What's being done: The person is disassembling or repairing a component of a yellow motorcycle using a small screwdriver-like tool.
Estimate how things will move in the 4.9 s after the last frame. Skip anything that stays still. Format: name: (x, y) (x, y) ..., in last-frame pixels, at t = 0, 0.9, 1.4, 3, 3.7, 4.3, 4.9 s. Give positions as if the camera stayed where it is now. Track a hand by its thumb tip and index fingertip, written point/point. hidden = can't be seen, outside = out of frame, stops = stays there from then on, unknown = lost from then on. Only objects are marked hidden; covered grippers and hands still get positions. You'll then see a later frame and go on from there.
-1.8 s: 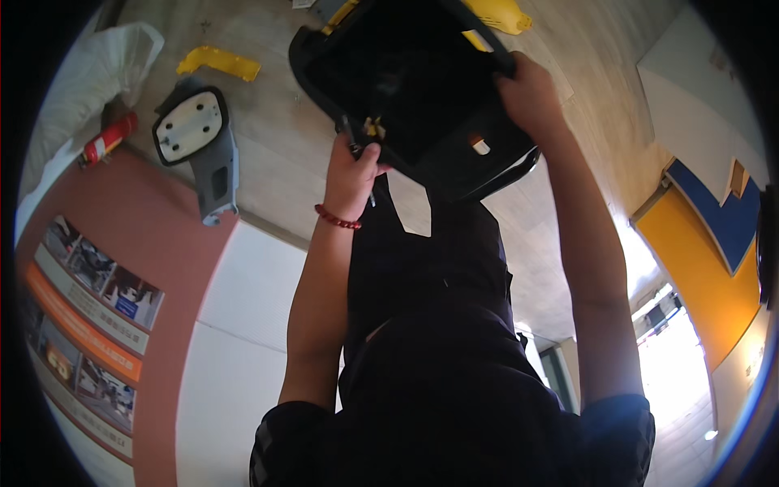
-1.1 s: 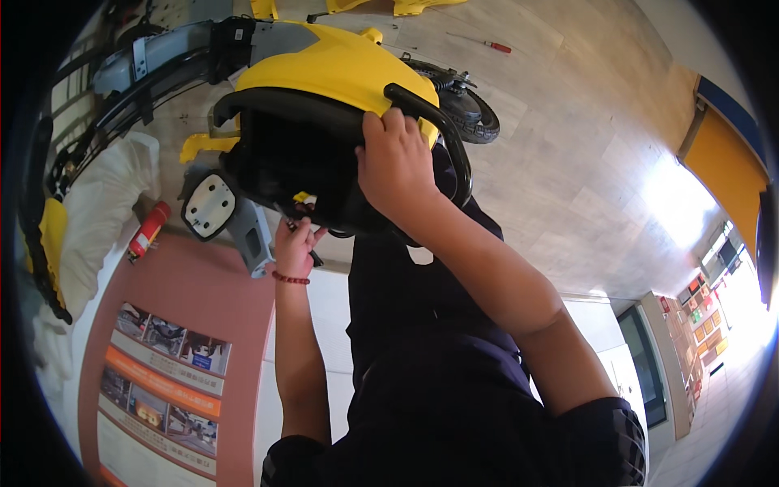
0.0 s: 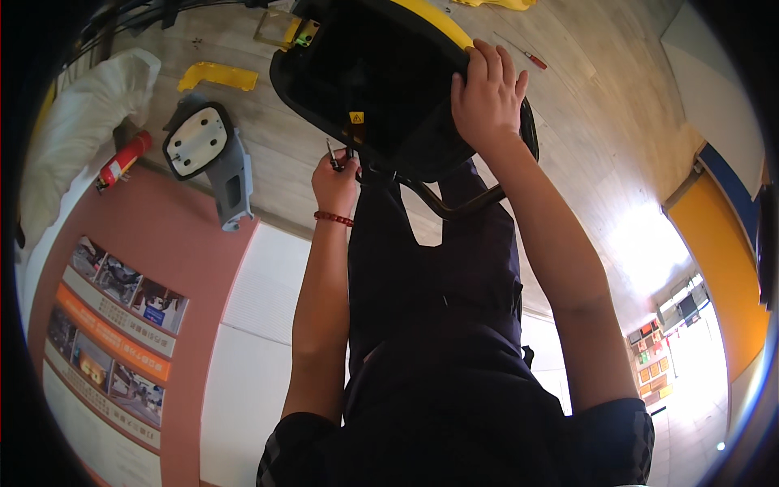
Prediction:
black seat storage bucket: (383, 83) (391, 94) (386, 92) (383, 86) (397, 80) stops
black-handled ratchet screwdriver: (336, 162) (347, 158) (337, 161) (316, 117) (340, 111) (356, 108) (354, 105)
black cable with yellow tag: (355, 131) (364, 116) (359, 112) (368, 109) stops
left hand: (354, 157)/(351, 153) (360, 148)/(360, 148) (352, 148)/(348, 138) (336, 114)/(319, 112) (354, 108)/(332, 116) (364, 108)/(342, 111) (365, 105)/(341, 112)
right hand: (459, 75)/(473, 47) (474, 69)/(480, 45) (470, 63)/(478, 41) (453, 64)/(465, 47) (474, 60)/(488, 49) (487, 53)/(499, 40) (484, 47)/(504, 34)

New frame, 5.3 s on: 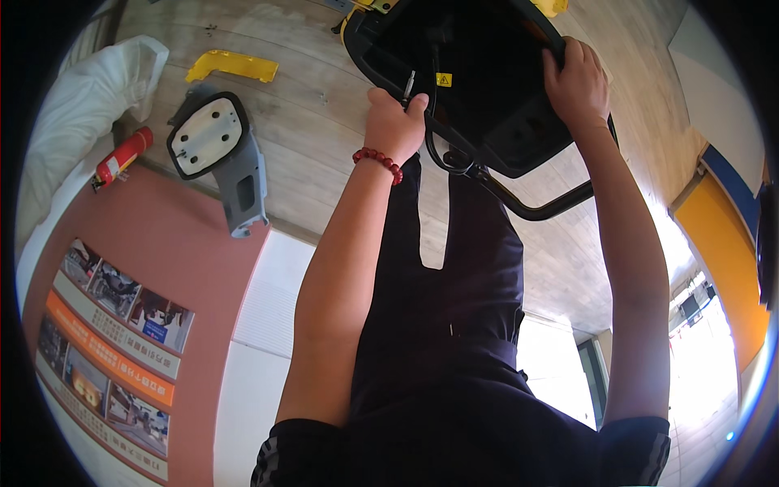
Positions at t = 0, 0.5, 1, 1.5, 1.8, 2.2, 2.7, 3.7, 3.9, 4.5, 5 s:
black seat storage bucket: (460, 73) (466, 75) (480, 82) (479, 74) (466, 69) (457, 62) (449, 65) (506, 73) (507, 64) (499, 68) (495, 66)
black-handled ratchet screwdriver: (407, 96) (398, 96) (374, 98) (362, 93) (350, 93) (347, 97) (337, 109) (504, 98) (503, 98) (506, 101) (484, 109)
left hand: (418, 97)/(389, 99) (415, 94)/(385, 100) (399, 94)/(382, 103) (385, 90)/(368, 99) (370, 91)/(355, 101) (366, 90)/(350, 106) (354, 88)/(343, 105) (511, 124)/(506, 58) (504, 122)/(517, 61) (507, 133)/(515, 59) (479, 127)/(511, 65)
right hand: (546, 50)/(562, 42) (564, 53)/(572, 42) (551, 141)/(587, 121) (544, 122)/(564, 123) (529, 126)/(548, 126) (522, 120)/(537, 122) (485, 174)/(518, 147) (524, 157)/(524, 139) (485, 150)/(520, 118) (486, 152)/(508, 112) (486, 137)/(515, 104)

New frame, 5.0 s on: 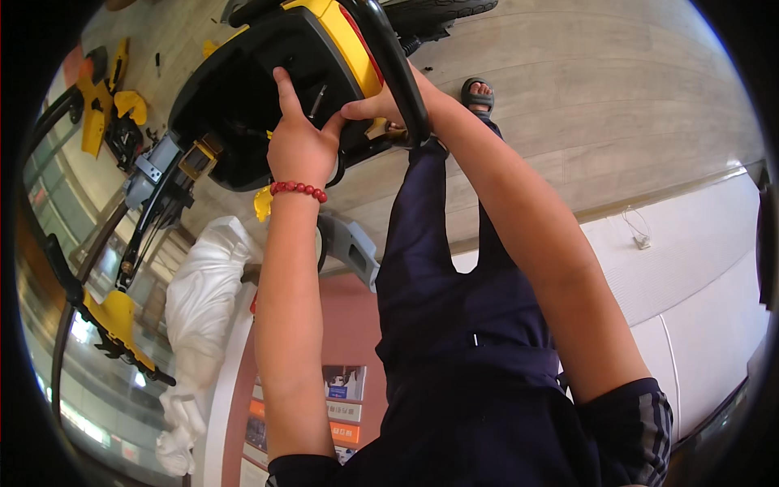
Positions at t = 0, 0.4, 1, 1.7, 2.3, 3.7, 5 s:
black seat storage bucket: (265, 95) (266, 103) (253, 147) stops
black-handled ratchet screwdriver: (315, 107) (260, 179) (336, 169) (348, 149) (323, 136) (369, 126) (330, 144)
black cable with yellow tag: (281, 152) (281, 152) (305, 139) hidden hidden hidden hidden
left hand: (340, 115)/(275, 72) (284, 162)/(277, 159) (343, 161)/(354, 162) (349, 149)/(363, 150) (323, 137)/(346, 136) (357, 124)/(374, 121) (323, 137)/(336, 132)
right hand: (342, 119)/(359, 49) (354, 112)/(375, 41) (309, 137)/(301, 123) (303, 97)/(307, 86) (278, 82)/(280, 78) (307, 68)/(315, 57) (279, 118)/(298, 114)

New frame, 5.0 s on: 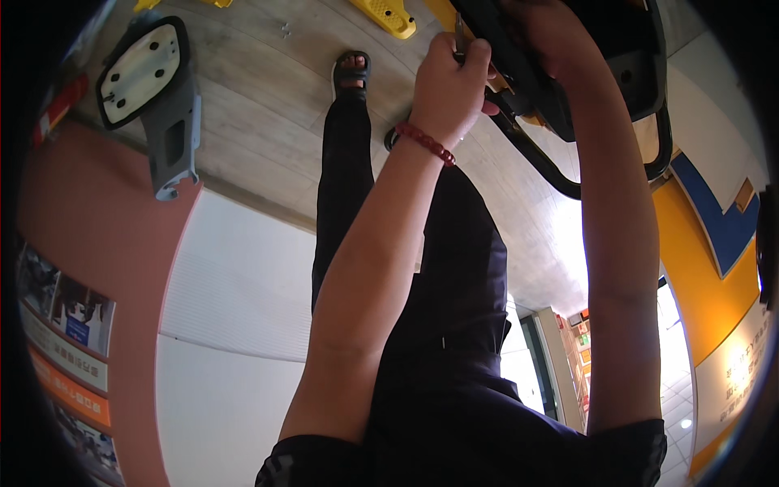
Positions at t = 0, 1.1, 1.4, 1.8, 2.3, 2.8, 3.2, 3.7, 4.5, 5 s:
black seat storage bucket: (590, 43) (571, 36) (557, 35) (549, 18) (562, 1) outside outside outside (507, 5) (506, 5)
black-handled ratchet screwdriver: (460, 49) (429, 13) (420, 4) (400, 3) outside outside outside outside outside outside
left hand: (489, 50)/(473, 52) (465, 18)/(427, 4) (455, 12)/(413, 3) (445, 8)/(405, 1) outside outside outside outside outside outside
right hand: outside/(500, 10) (530, 104)/(583, 62) (502, 101)/(541, 51) (494, 99)/(531, 50) (606, 85)/(626, 76) (597, 75)/(608, 81) (599, 78)/(615, 82) (612, 82)/(626, 85) (620, 84)/(629, 87) (621, 83)/(628, 86)

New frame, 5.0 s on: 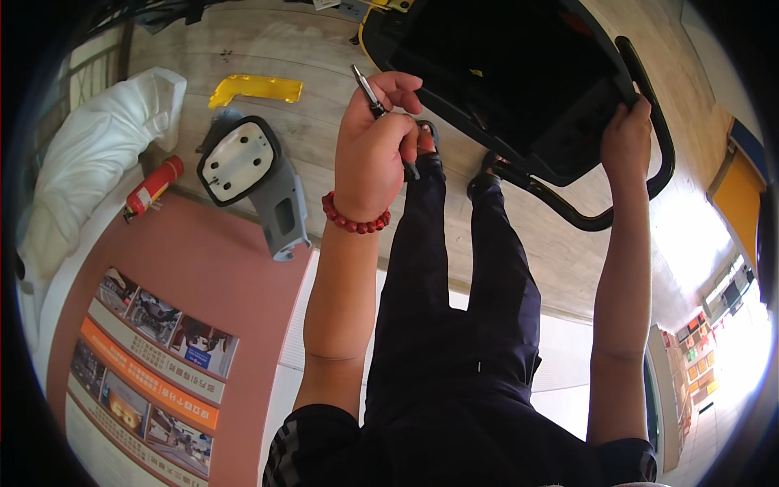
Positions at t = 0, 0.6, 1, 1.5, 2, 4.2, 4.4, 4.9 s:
black seat storage bucket: (502, 75) (495, 74) (499, 54) stops
black-handled ratchet screwdriver: (381, 114) (407, 127) (464, 209) (565, 264) (695, 287) hidden hidden hidden
left hand: (402, 121)/(416, 84) (435, 131)/(452, 116) (478, 222)/(498, 210) (574, 277)/(590, 267) (700, 286)/(706, 269) unknown
right hand: (622, 101)/(632, 98) (616, 100)/(628, 95) (604, 148)/(635, 114) (583, 285)/(584, 265) (683, 287)/(686, 276) unknown

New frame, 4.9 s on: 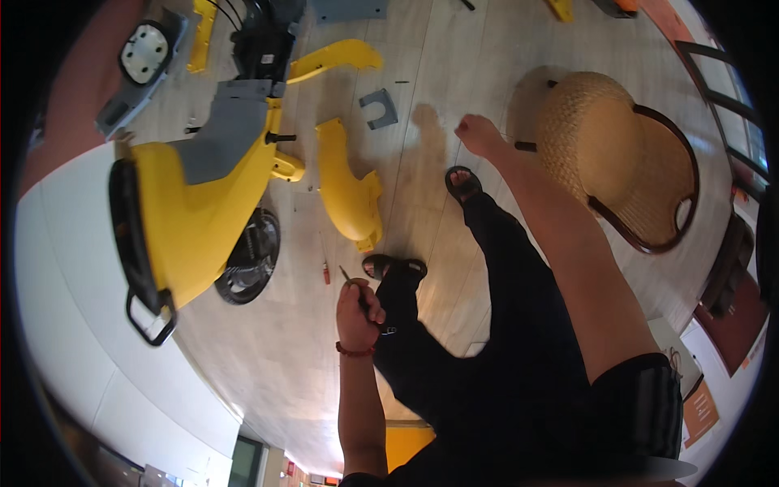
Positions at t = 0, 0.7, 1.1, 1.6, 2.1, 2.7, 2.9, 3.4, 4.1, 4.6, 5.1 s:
black-handled ratchet screwdriver: (364, 302) (392, 252) (434, 287) (413, 404) outside outside outside (275, 477) (199, 470) (156, 450) (146, 445)
dark screwdriver bit: (402, 82) (412, 94) (459, 197) (422, 440) outside outside outside (272, 486) (175, 457) (144, 446) (139, 445)
left hand: (351, 286)/(363, 284) (391, 249)/(397, 245) (424, 275)/(432, 273) (395, 401)/(399, 389) outside outside outside (260, 474)/(261, 474) (198, 470)/(194, 467) (159, 454)/(151, 446) (151, 450)/(145, 442)
right hand: (457, 133)/(464, 133) (420, 100)/(421, 94) (473, 193)/(470, 197) (427, 411)/(427, 406) outside outside outside (277, 483)/(272, 479) (177, 467)/(177, 464) (143, 455)/(141, 451) (137, 453)/(137, 448)

